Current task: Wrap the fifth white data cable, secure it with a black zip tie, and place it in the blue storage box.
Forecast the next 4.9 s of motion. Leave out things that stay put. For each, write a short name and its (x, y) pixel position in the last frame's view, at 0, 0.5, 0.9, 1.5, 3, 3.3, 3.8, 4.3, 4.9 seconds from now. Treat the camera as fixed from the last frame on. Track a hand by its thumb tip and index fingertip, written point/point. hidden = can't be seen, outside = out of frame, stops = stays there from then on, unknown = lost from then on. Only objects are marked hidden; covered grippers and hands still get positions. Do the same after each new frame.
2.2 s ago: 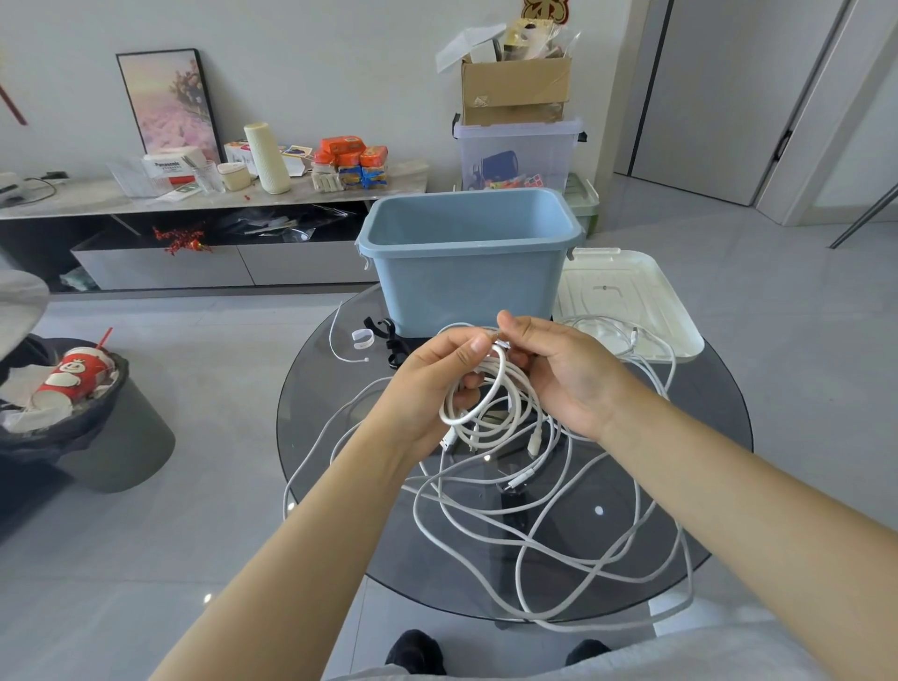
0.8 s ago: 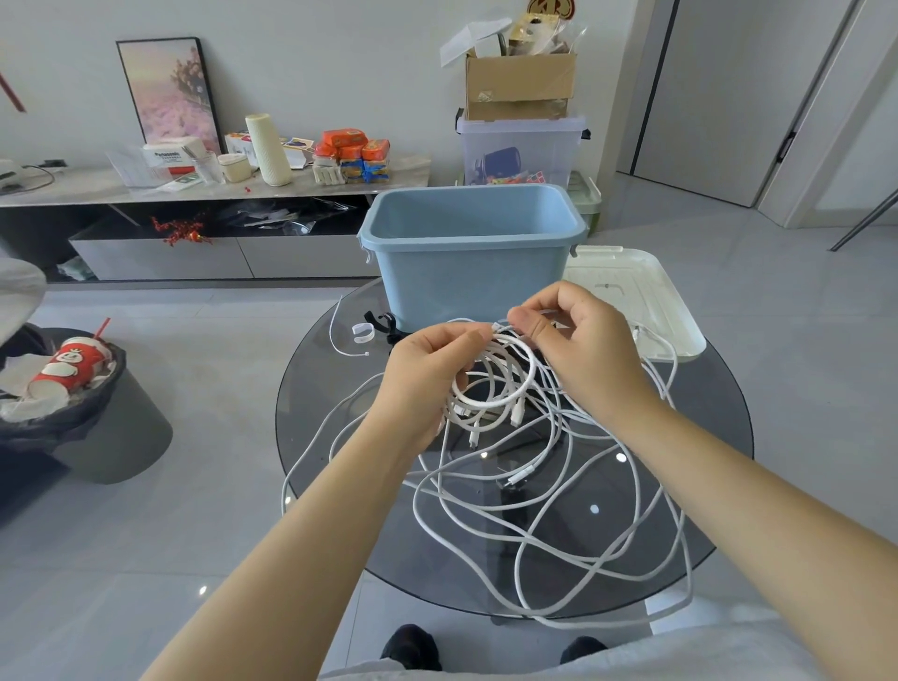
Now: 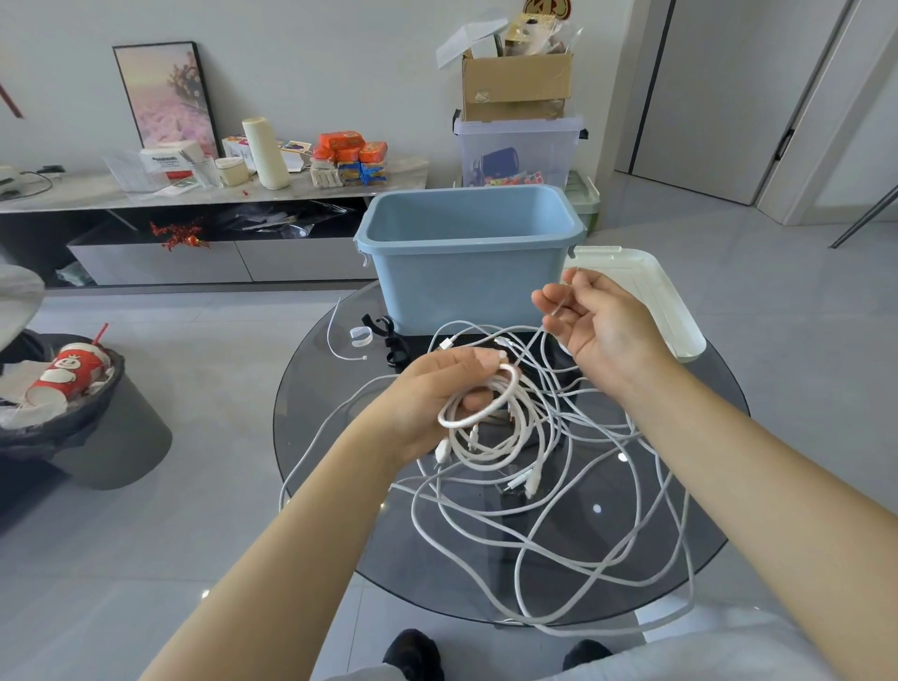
coiled white data cable: (481, 404) (481, 402) (476, 399) (473, 400) (465, 392) (474, 397) (481, 370) (465, 363) (455, 358)
white zip tie: (539, 330) (501, 343) (493, 342) (490, 342) hidden hidden (496, 306) (493, 309) hidden
left hand: (504, 364)/(518, 374) (492, 351)/(497, 370) (487, 347)/(490, 353) (488, 348)/(491, 356) (479, 347)/(487, 350) (486, 358)/(492, 362) (466, 342)/(468, 326) (439, 336)/(454, 326) (431, 330)/(444, 317)
right hand: (572, 278)/(563, 275) (504, 325)/(502, 337) (495, 329)/(498, 339) (489, 345)/(499, 353) (480, 339)/(471, 336) (479, 345)/(480, 348) (533, 256)/(533, 259) (537, 274)/(541, 273) (482, 338)/(475, 311)

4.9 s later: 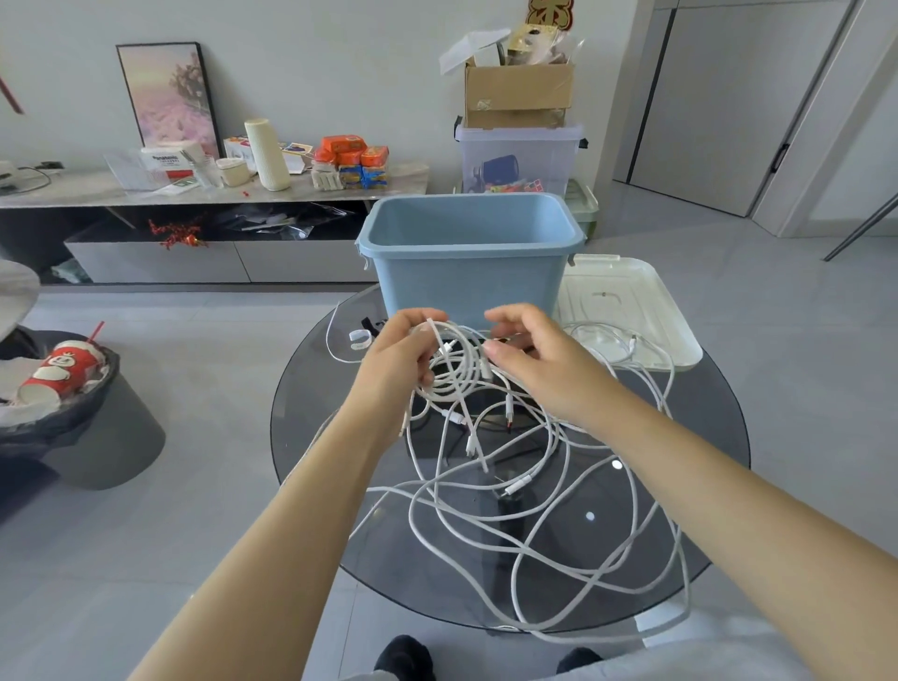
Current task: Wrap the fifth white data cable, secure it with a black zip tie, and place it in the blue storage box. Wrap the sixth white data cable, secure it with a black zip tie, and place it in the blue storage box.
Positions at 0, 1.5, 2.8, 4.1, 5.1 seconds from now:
coiled white data cable: (456, 362) (472, 211) (460, 250) (459, 237) (459, 237)
white zip tie: hidden (450, 146) hidden (434, 214) (434, 214)
left hand: (433, 334)/(446, 322) (440, 221)/(457, 210) (436, 233)/(432, 240) (431, 283)/(445, 266) (451, 399)/(443, 421)
right hand: (484, 343)/(477, 316) (493, 189)/(486, 197) (476, 252)/(488, 257) (478, 283)/(457, 274) (452, 393)/(460, 393)

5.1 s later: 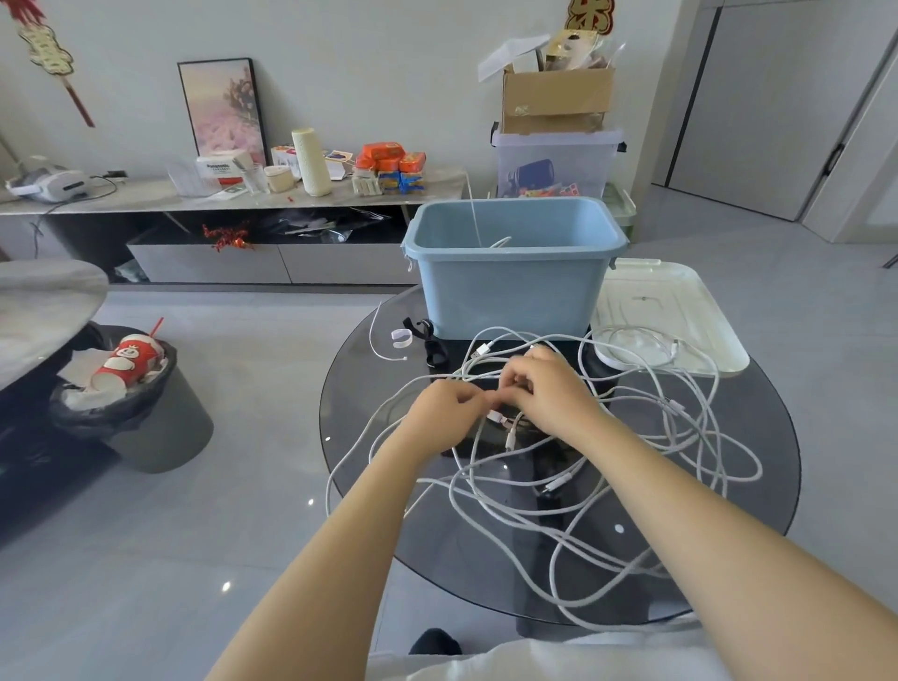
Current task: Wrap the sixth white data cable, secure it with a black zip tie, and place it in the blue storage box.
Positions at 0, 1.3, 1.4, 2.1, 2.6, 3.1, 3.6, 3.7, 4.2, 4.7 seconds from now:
white USB data cable: (494, 396) (523, 313) (527, 310) (532, 260) (533, 329) (517, 323) (493, 290) (507, 271) (529, 275) (532, 267)
left hand: (492, 397)/(484, 418) (504, 290)/(509, 281) (509, 292)/(519, 312) (455, 313)/(473, 325) (499, 293)/(477, 239) (480, 309)/(496, 324) (437, 278)/(458, 281) (453, 269)/(476, 276) (497, 296)/(526, 301) (477, 301)/(500, 308)
right hand: (493, 392)/(500, 391) (550, 291)/(529, 289) (539, 301)/(524, 299) (587, 296)/(573, 298) (554, 324)/(547, 324) (542, 335)/(535, 355) (527, 341)/(513, 344) (540, 324)/(532, 323) (552, 305)/(555, 301) (549, 306)/(551, 309)

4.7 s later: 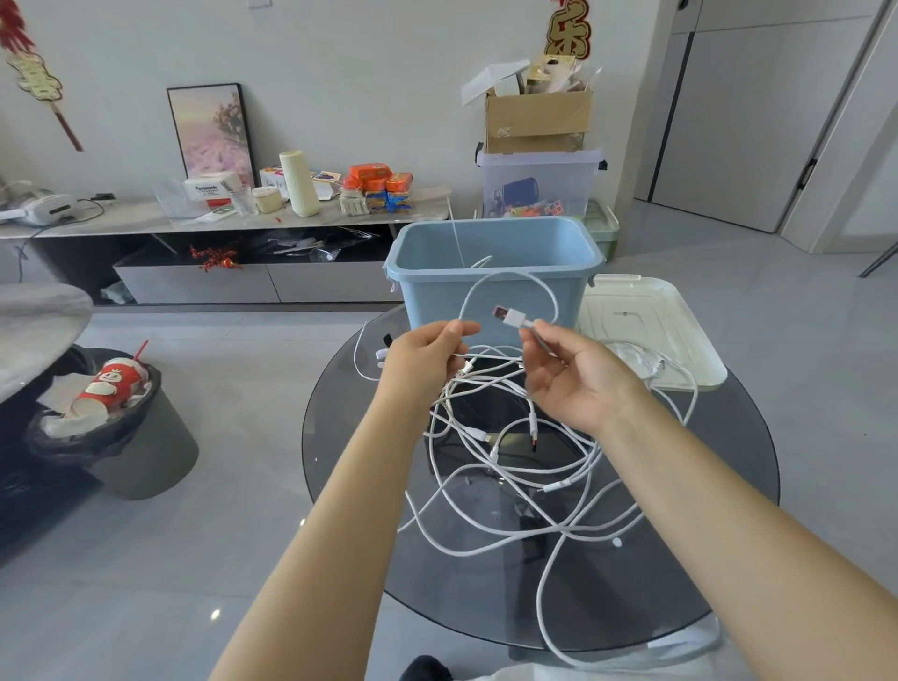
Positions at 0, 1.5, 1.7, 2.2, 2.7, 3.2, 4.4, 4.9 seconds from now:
white USB data cable: (508, 288) (424, 309) (382, 304) (434, 321) (465, 340) (464, 334) (451, 364) (467, 375)
left hand: (455, 322)/(478, 328) (420, 331)/(431, 321) (379, 319)/(385, 314) (435, 334)/(442, 338) (426, 349)/(429, 354) (446, 329)/(460, 342) (420, 349)/(445, 354) (467, 354)/(496, 360)
right hand: (526, 326)/(528, 328) (482, 380)/(492, 416) (498, 392)/(502, 412) (481, 359)/(499, 371) (512, 326)/(501, 318) (486, 337)/(490, 359) (557, 371)/(573, 383) (477, 343)/(462, 342)

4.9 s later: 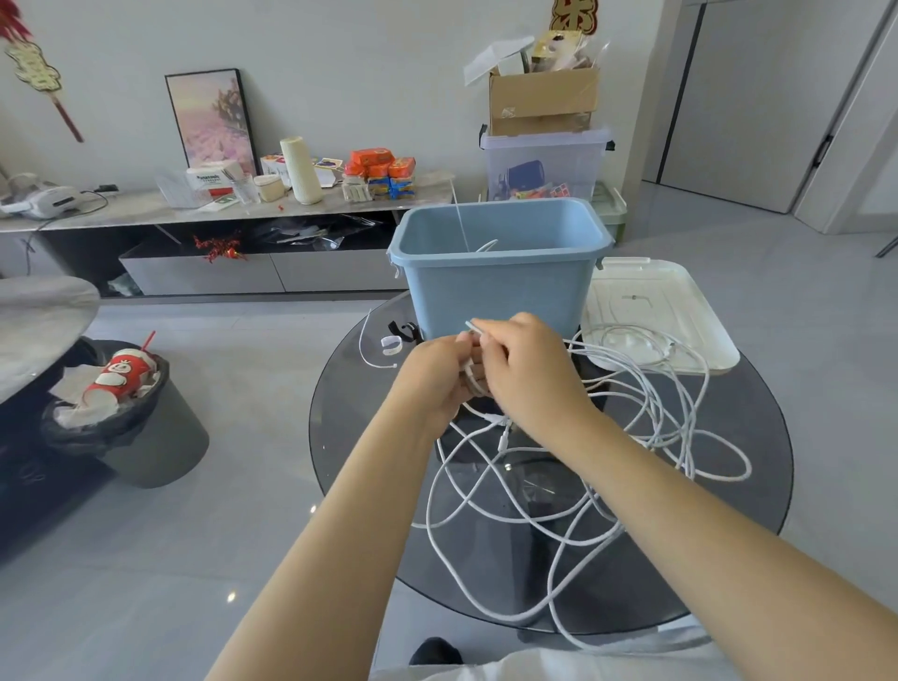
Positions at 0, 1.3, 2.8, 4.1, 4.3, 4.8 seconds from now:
white USB data cable: (473, 359) (457, 362) (475, 375) (467, 375) (459, 360) (407, 320)
left hand: (472, 338)/(502, 345) (422, 345)/(419, 341) (457, 346)/(473, 357) (475, 339)/(497, 358) (453, 326)/(474, 326) (370, 302)/(370, 306)
right hand: (483, 326)/(467, 326) (479, 345)/(469, 369) (527, 325)/(505, 339) (494, 313)/(507, 338) (469, 338)/(477, 349) (531, 367)/(529, 382)

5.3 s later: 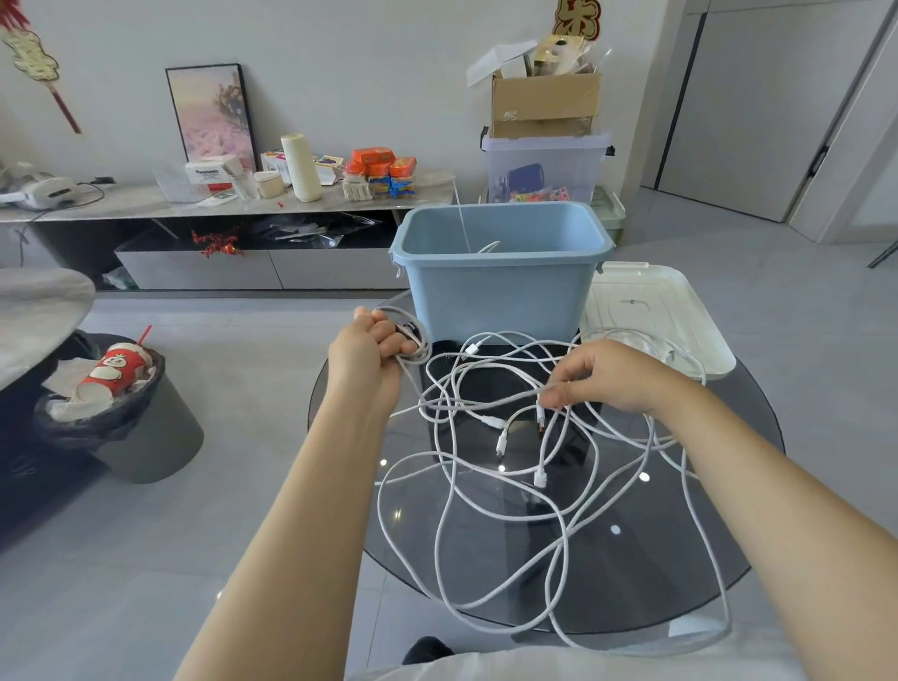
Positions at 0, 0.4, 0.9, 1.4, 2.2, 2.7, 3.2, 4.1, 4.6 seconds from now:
white USB data cable: (407, 337) (411, 342) (466, 368) (468, 358) (442, 343) (444, 348) (451, 365) (467, 348) (392, 335)
left hand: (369, 311)/(379, 316) (369, 308)/(390, 318) (458, 326)/(493, 338) (479, 342)/(509, 351) (410, 322)/(406, 317) (425, 317)/(429, 324) (443, 329)/(466, 354) (450, 321)/(469, 329) (356, 322)/(357, 325)
right hand: (536, 405)/(539, 405) (516, 391)/(514, 414) (526, 342)/(533, 368) (509, 338)/(502, 357) (493, 398)/(523, 432) (521, 362)/(538, 373) (525, 335)/(532, 357) (466, 378)/(484, 375) (532, 384)/(571, 410)

